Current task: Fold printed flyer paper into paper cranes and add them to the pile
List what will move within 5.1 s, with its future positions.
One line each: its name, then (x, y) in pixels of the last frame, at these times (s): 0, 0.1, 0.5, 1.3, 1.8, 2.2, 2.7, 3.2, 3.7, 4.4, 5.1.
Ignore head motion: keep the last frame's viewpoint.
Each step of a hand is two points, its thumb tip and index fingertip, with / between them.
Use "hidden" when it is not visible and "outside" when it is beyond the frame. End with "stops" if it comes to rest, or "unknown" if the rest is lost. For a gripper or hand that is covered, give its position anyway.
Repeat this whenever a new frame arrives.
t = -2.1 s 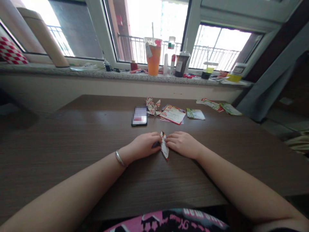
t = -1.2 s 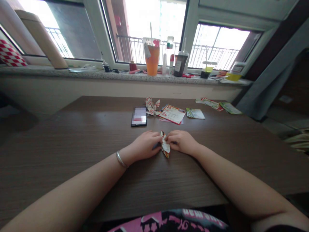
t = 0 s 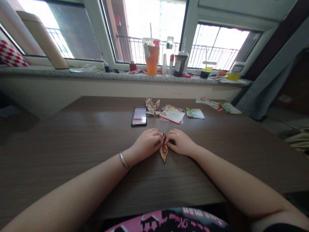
left hand: (162, 143)/(161, 145) (162, 144)/(161, 145) (162, 145)/(161, 145) (163, 141)/(161, 144) (163, 141)/(160, 144) (163, 142)/(159, 143) (162, 143)/(164, 139) (162, 144)/(164, 141) (164, 144)/(166, 139) (164, 143)/(165, 140) (165, 144)/(165, 137)
right hand: (166, 144)/(166, 145) (166, 144)/(166, 145) (166, 143)/(167, 145) (166, 142)/(168, 145) (165, 139)/(168, 143) (166, 139)/(169, 142) (165, 139)/(165, 139) (165, 138)/(166, 140) (167, 138)/(167, 138) (166, 139)/(165, 137) (166, 144)/(165, 137)

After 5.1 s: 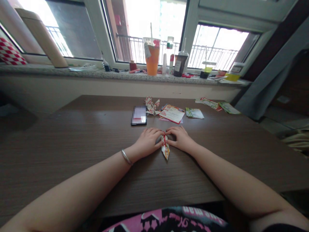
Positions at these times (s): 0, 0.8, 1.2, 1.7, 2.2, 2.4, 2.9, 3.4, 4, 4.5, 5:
partly folded flyer paper crane: (165, 147) (166, 146) (165, 144) (165, 139) (165, 141) (164, 142) (167, 144) (164, 143) (162, 142) (163, 141) (164, 140)
left hand: (165, 142)/(165, 135) (163, 144)/(162, 139) (162, 144)/(161, 140) (162, 143)/(164, 137) (163, 144)/(163, 143) (162, 145)/(162, 145) (159, 143)/(162, 146) (160, 141)/(162, 141) (160, 139)/(163, 140) (158, 140)/(163, 141) (161, 145)/(163, 142)
right hand: (165, 142)/(165, 135) (165, 143)/(164, 139) (165, 143)/(164, 141) (167, 141)/(166, 142) stops

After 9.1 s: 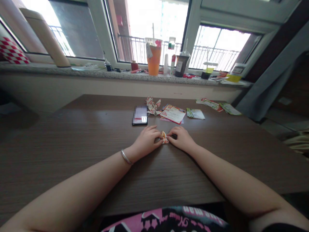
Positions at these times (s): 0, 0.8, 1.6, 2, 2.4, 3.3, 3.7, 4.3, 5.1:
right hand: (167, 137)/(168, 138) (167, 139)/(168, 138) (167, 139)/(167, 139) (166, 144)/(164, 144) (166, 145)/(165, 146) (170, 141)/(168, 141) (169, 143)/(168, 141) (169, 139)/(169, 141) (168, 140)/(167, 139)

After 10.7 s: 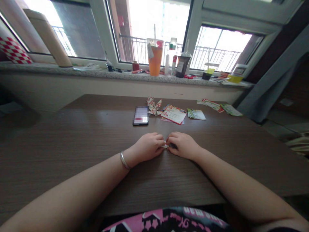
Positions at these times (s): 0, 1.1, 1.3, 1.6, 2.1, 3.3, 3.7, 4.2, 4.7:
partly folded flyer paper crane: (166, 146) (166, 143) (166, 143) (162, 139) (162, 138) (163, 144) (163, 148) (163, 149) (166, 139)
left hand: (163, 148)/(162, 148) (164, 142)/(159, 144) (165, 143)/(161, 144) (164, 142)/(163, 136) (166, 142)/(165, 143) (166, 143)/(162, 147) (166, 141)/(161, 148) (167, 141)/(162, 148) (167, 147)/(165, 150)
right hand: (169, 148)/(169, 146) (168, 143)/(169, 143) (169, 143)/(169, 144) (169, 140)/(169, 142) (167, 140)/(167, 140) (164, 149)/(170, 153) (164, 150)/(167, 154) (163, 149)/(164, 155) (166, 143)/(169, 151)

